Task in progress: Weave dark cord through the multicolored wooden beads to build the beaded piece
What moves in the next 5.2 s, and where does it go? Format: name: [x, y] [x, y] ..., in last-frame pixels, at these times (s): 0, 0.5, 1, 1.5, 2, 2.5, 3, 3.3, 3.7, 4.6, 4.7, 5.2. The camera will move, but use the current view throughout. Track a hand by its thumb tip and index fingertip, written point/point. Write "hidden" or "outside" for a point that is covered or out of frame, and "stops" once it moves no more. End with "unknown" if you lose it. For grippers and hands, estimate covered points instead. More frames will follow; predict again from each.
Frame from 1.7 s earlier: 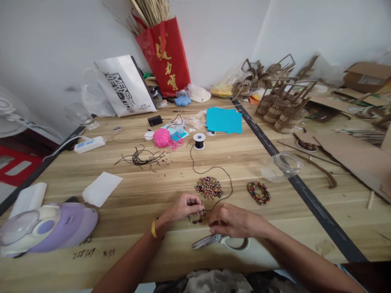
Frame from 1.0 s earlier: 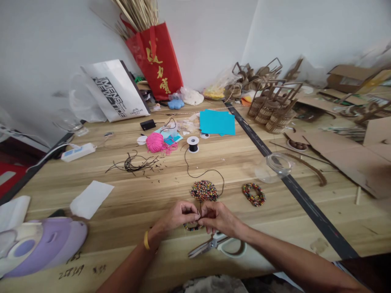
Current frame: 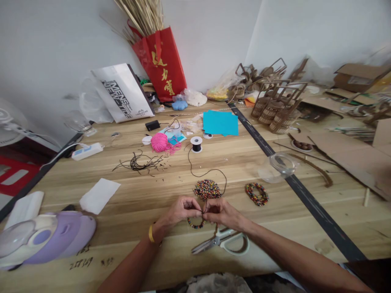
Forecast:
right hand: [203, 218]/[206, 217] [200, 217]/[205, 216] [201, 213]/[206, 214] [202, 214]/[208, 216] [202, 212]/[209, 216] [202, 213]/[205, 214] [203, 210]/[206, 213] [203, 210]/[204, 208] [202, 209]/[207, 211] [207, 214]/[201, 215] [206, 213]/[202, 215] [207, 215]/[205, 213]

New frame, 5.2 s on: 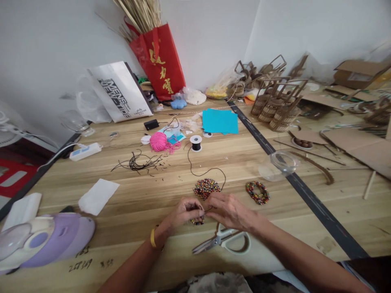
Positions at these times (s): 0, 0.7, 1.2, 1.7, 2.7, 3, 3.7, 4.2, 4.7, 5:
right hand: [208, 214]/[206, 213] [214, 213]/[209, 202] [205, 214]/[205, 211] [204, 214]/[205, 210] [201, 214]/[204, 215] [202, 213]/[205, 215] [204, 209]/[207, 213] [203, 208]/[208, 210] stops

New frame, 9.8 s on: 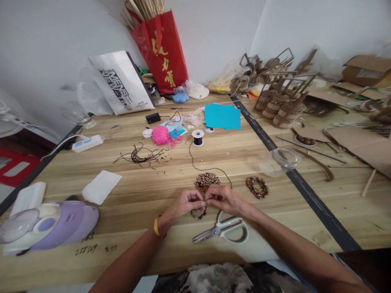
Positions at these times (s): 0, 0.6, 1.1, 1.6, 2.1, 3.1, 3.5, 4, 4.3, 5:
left hand: [208, 204]/[203, 206] [207, 203]/[202, 204] [208, 203]/[202, 205] [208, 202]/[202, 202] [206, 199]/[202, 201] [207, 198]/[202, 198] [207, 201]/[203, 201] [206, 201]/[203, 201] [204, 198]/[201, 200] [202, 193]/[198, 196]
right hand: [206, 202]/[206, 204] [205, 206]/[209, 203] [203, 207]/[207, 205] [205, 207]/[207, 204] [207, 206]/[208, 205] [205, 200]/[204, 203] [205, 199]/[207, 202] [205, 196]/[207, 199] [206, 194]/[206, 198] [206, 209]/[202, 210]

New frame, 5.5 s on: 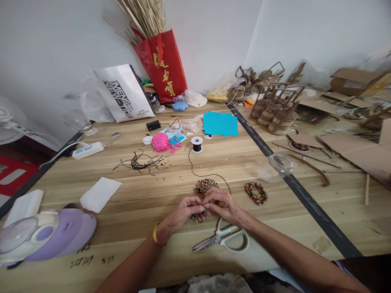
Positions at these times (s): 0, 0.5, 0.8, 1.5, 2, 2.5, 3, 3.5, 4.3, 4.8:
partly woven multicolored bead bracelet: [198, 216] [198, 217] [200, 217] [199, 220] [200, 220] [199, 220] [199, 219] [199, 220] [201, 223] [204, 220]
left hand: [206, 209]/[205, 210] [208, 210]/[204, 213] [211, 212]/[205, 214] [211, 212]/[205, 213] [211, 212]/[203, 213] [211, 212]/[203, 214] [209, 209]/[202, 212] [207, 208]/[201, 211] [210, 217]/[206, 218] [214, 213]/[206, 214]
right hand: [205, 206]/[203, 207] [206, 206]/[204, 210] [206, 209]/[203, 210] [207, 211]/[202, 211] [207, 210]/[202, 209] [207, 211]/[200, 208] [207, 211]/[208, 213] [207, 210]/[206, 214] [225, 206]/[227, 210] [215, 208]/[213, 204]

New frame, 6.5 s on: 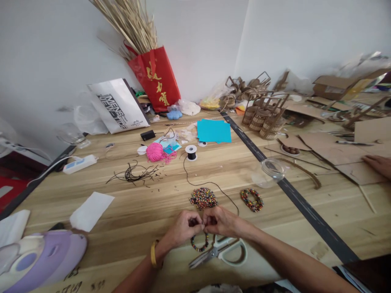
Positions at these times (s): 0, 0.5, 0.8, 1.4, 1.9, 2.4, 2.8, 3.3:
partly woven multicolored bead bracelet: [200, 241] [202, 240] [202, 238] [201, 234] [200, 230] stops
left hand: [204, 228]/[201, 231] [203, 226]/[201, 229] [205, 225]/[203, 228] [206, 221]/[201, 224] [204, 217]/[200, 221] stops
right hand: [208, 231]/[205, 229] [206, 230]/[207, 229] [207, 230]/[208, 229] [206, 228]/[207, 224] [204, 223]/[204, 221] stops

